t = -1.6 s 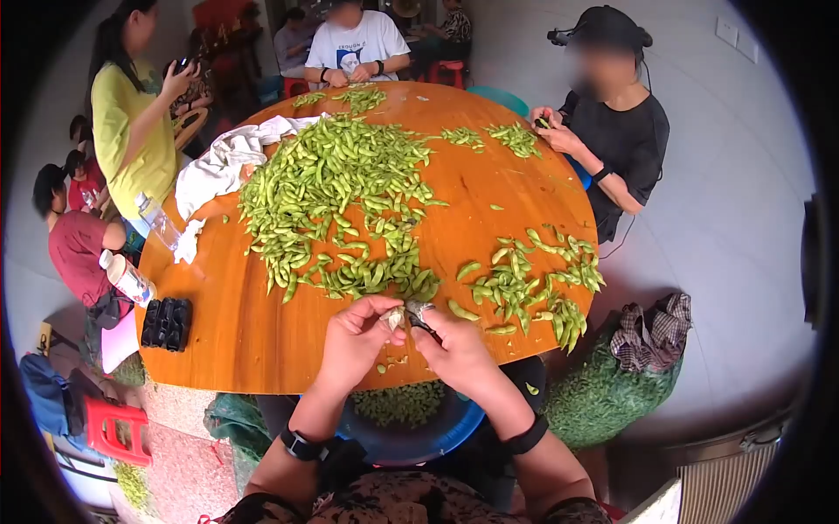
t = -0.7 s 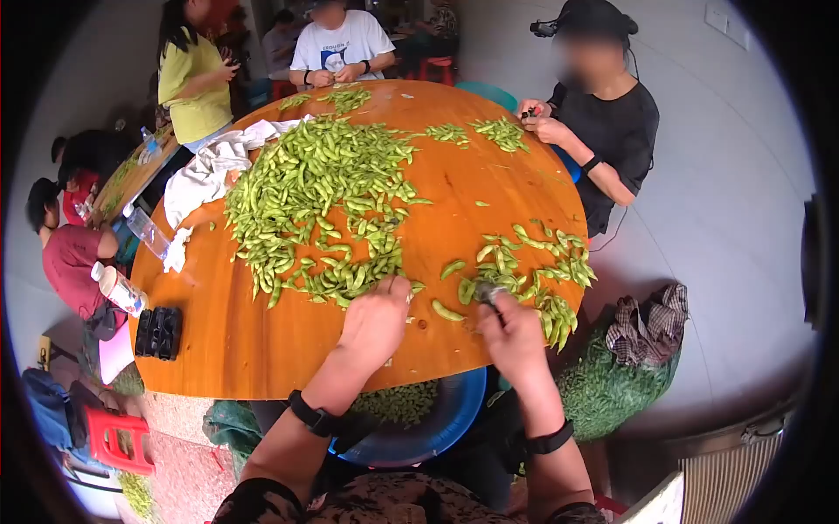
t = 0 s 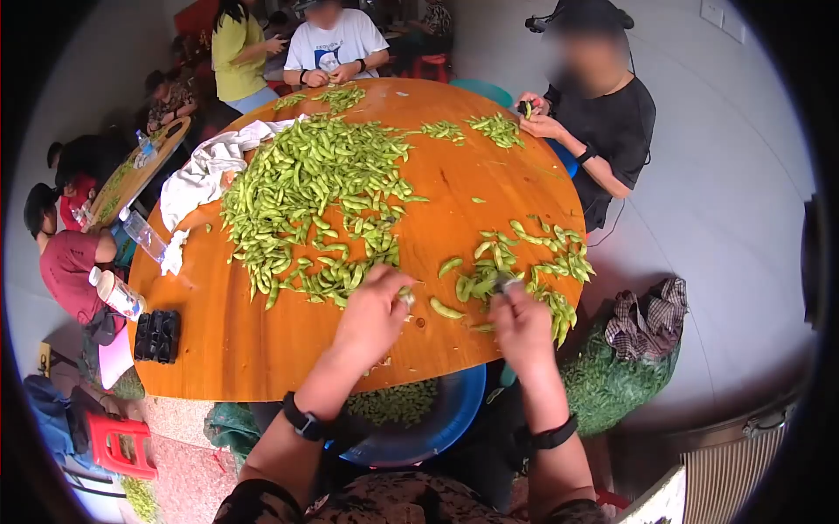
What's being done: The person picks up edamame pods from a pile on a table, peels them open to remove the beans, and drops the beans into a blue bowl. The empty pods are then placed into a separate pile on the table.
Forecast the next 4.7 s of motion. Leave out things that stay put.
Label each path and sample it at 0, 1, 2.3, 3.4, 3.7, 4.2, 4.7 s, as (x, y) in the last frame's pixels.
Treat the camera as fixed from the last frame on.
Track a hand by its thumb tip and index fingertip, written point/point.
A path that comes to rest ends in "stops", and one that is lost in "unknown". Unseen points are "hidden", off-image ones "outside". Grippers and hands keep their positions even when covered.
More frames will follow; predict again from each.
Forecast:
small peeling tool with teal handle: (505, 293) (432, 334) (406, 349) (419, 347) (408, 351) (435, 335) (424, 349)
green edamame pod: hidden (400, 331) (389, 345) (403, 346) hidden hidden hidden
green edamame pod: hidden hidden hidden hidden (365, 349) (416, 339) (401, 335)
left hand: (406, 301)/(412, 283) (393, 335)/(405, 321) (378, 355)/(396, 331) (359, 360)/(363, 343) (362, 356)/(367, 342) (412, 355)/(421, 328) (388, 345)/(395, 326)
right hand: (499, 302)/(498, 298) (423, 348)/(418, 335) (400, 353)/(390, 351) (415, 350)/(421, 340) (408, 356)/(415, 351) (426, 340)/(428, 346) (421, 358)/(414, 358)

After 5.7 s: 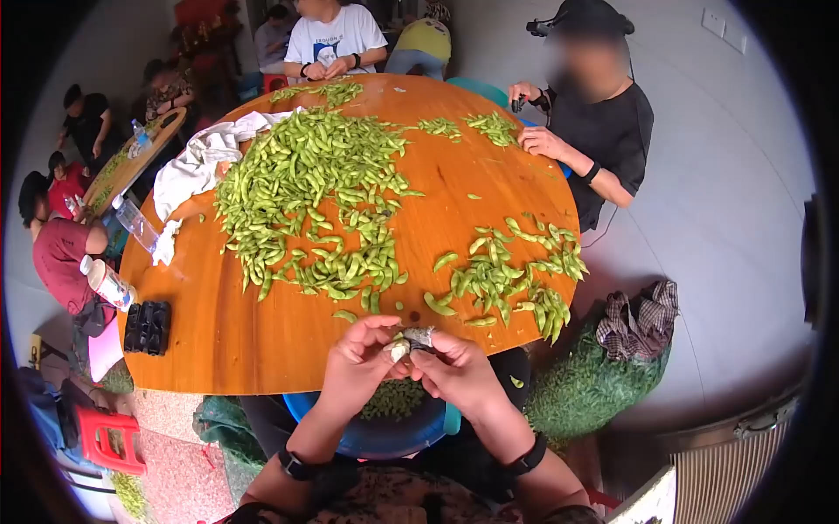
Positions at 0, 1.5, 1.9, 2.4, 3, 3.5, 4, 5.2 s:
small peeling tool with teal handle: (421, 346) (472, 318) (450, 319) (416, 342) (414, 351) (426, 344) (417, 358) (437, 334)
green edamame pod: (399, 337) (462, 302) hidden hidden hidden hidden hidden hidden
green edamame pod: hidden hidden (362, 298) (396, 339) (397, 348) (404, 337) (393, 345) (417, 321)
left hand: (399, 346)/(401, 328) (366, 353)/(374, 348) (363, 304)/(356, 302) (383, 348)/(401, 320) (387, 357)/(397, 337) (353, 328)/(364, 320) (388, 348)/(391, 340) (336, 322)/(362, 315)
right hand: (414, 353)/(403, 345) (468, 325)/(467, 315) (451, 331)/(451, 317) (414, 347)/(405, 352) (413, 356)/(403, 351) (419, 349)/(411, 341) (417, 355)/(405, 350) (421, 340)/(418, 327)

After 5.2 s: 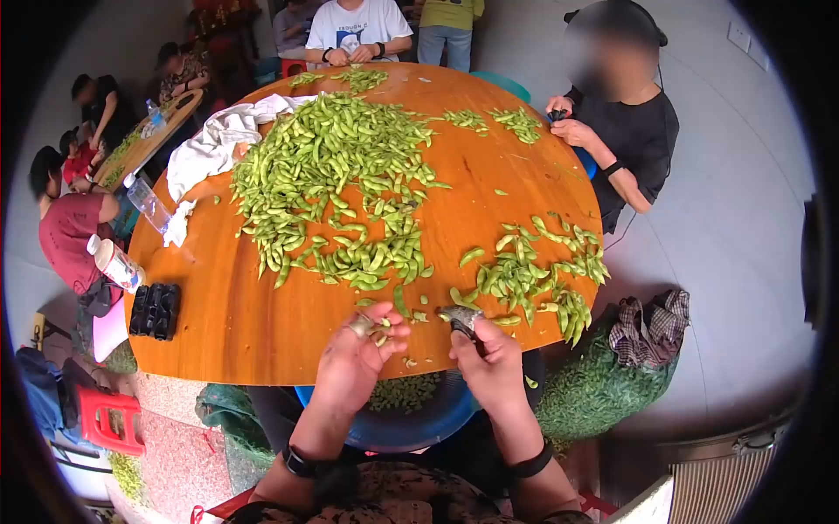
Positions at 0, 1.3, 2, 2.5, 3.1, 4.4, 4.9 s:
small peeling tool with teal handle: (465, 331) (524, 294) (427, 315) (485, 309) (474, 313) (445, 323) (437, 336)
green edamame pod: (446, 317) (519, 273) hidden hidden hidden hidden hidden
green edamame pod: (366, 303) (366, 303) (376, 299) (460, 301) hidden hidden hidden
green edamame pod: hidden hidden hidden hidden hidden (423, 313) (416, 331)
left hand: (361, 315)/(388, 308) (375, 351)/(380, 334) (357, 312)/(362, 297) (434, 348)/(437, 329) (425, 333)/(434, 312) (410, 325)/(426, 303) (407, 333)/(418, 320)
right hand: (449, 338)/(445, 324) (518, 300)/(520, 282) (409, 312)/(412, 303) (466, 313)/(469, 313) (474, 318)/(481, 301) (442, 335)/(434, 332) (435, 342)/(424, 338)

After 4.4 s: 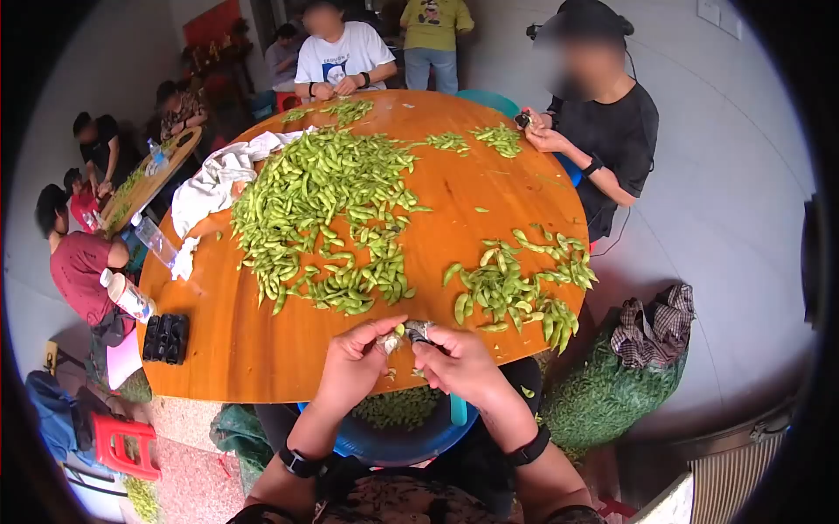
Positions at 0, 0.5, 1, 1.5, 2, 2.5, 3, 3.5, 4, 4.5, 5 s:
small peeling tool with teal handle: (421, 338) (414, 350) (412, 347) (419, 332) (431, 325) (417, 341) (409, 344) (412, 346) (410, 350) (510, 304) (410, 323)
green edamame pod: (400, 330) (395, 347) (394, 344) (395, 328) (404, 316) (381, 358) (390, 336) (394, 340) (392, 345) (499, 289) hidden
left hand: (389, 341)/(402, 320) (388, 349)/(398, 336) (388, 346)/(387, 334) (387, 341)/(392, 331) (383, 342)/(390, 316) (373, 332)/(379, 320) (382, 351)/(393, 316) (384, 352)/(394, 325) (382, 350)/(395, 329) (357, 340)/(371, 320) (374, 327)/(385, 307)
right hand: (418, 349)/(412, 347) (412, 356)/(403, 353) (406, 352)/(397, 347) (410, 338)/(402, 333) (421, 332)/(417, 326) (410, 348)/(412, 343) (402, 354)/(399, 356) (403, 347)/(394, 342) (401, 359)/(391, 339) (505, 313)/(507, 307) (408, 333)/(406, 321)

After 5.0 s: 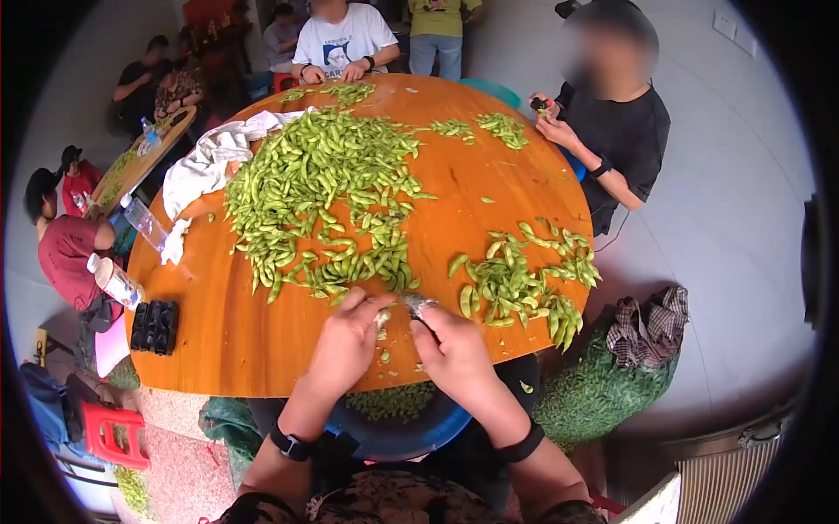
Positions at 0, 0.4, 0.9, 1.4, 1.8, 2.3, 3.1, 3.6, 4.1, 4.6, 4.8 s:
small peeling tool with teal handle: (419, 317) (404, 331) (407, 336) (412, 335) (411, 332) (410, 333) (435, 330) (424, 344) (415, 334) (427, 321) (420, 335)
green edamame pod: (381, 312) (379, 309) (393, 329) (395, 327) (391, 327) (385, 324) (411, 320) (398, 340) hidden hidden hidden
green edamame pod: hidden hidden hidden hidden hidden hidden hidden hidden (356, 302) (373, 300) (398, 327)
left hand: (379, 320)/(391, 299) (372, 317)/(378, 305) (389, 343)/(392, 303) (388, 341)/(395, 305) (386, 341)/(389, 309) (379, 329)/(389, 319) (370, 334)/(388, 315) (363, 317)/(372, 294) (343, 317)/(342, 305) (355, 316)/(357, 303) (387, 340)/(393, 319)
right hand: (416, 328)/(415, 315) (403, 341)/(403, 335) (404, 345)/(401, 345) (409, 350)/(404, 345) (406, 339)/(398, 332) (404, 343)/(393, 328) (423, 336)/(417, 325) (419, 355)/(410, 338) (422, 346)/(417, 336) (425, 330)/(416, 333) (418, 341)/(410, 346)

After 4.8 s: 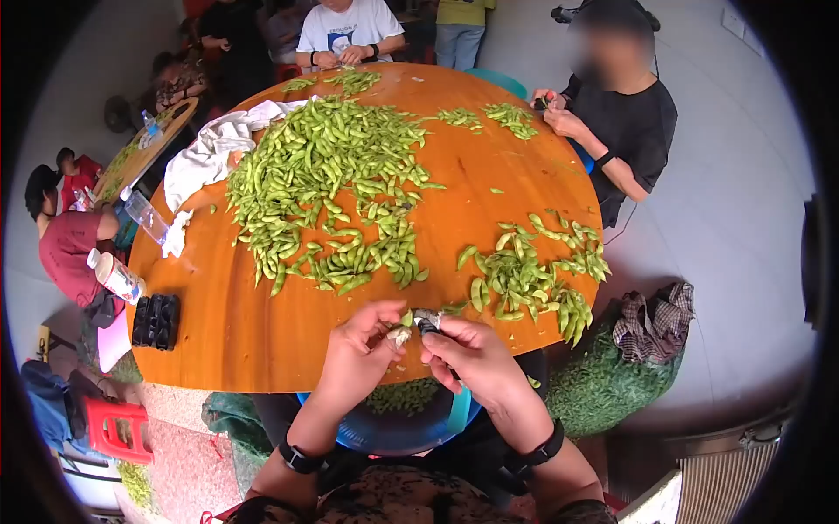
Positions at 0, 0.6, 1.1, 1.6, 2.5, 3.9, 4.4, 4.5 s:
small peeling tool with teal handle: (430, 330) (428, 348) (436, 364) (425, 373) (428, 375) (436, 368) (438, 376) (435, 377)
green edamame pod: (406, 321) (410, 342) (409, 344) (396, 350) (410, 365) stops
left hand: (395, 335)/(401, 313) (400, 357)/(411, 319) (397, 361)/(408, 328) (389, 363)/(403, 333) (396, 375)/(413, 340) (406, 369)/(407, 352) (404, 377)/(400, 353) (402, 377)/(400, 354)
right hand: (427, 336)/(419, 341) (421, 356)/(409, 344) (433, 355)/(423, 352) (421, 383)/(413, 379) (423, 384)/(420, 390) (438, 372)/(427, 365) (435, 375)/(423, 370) (432, 378)/(422, 373)

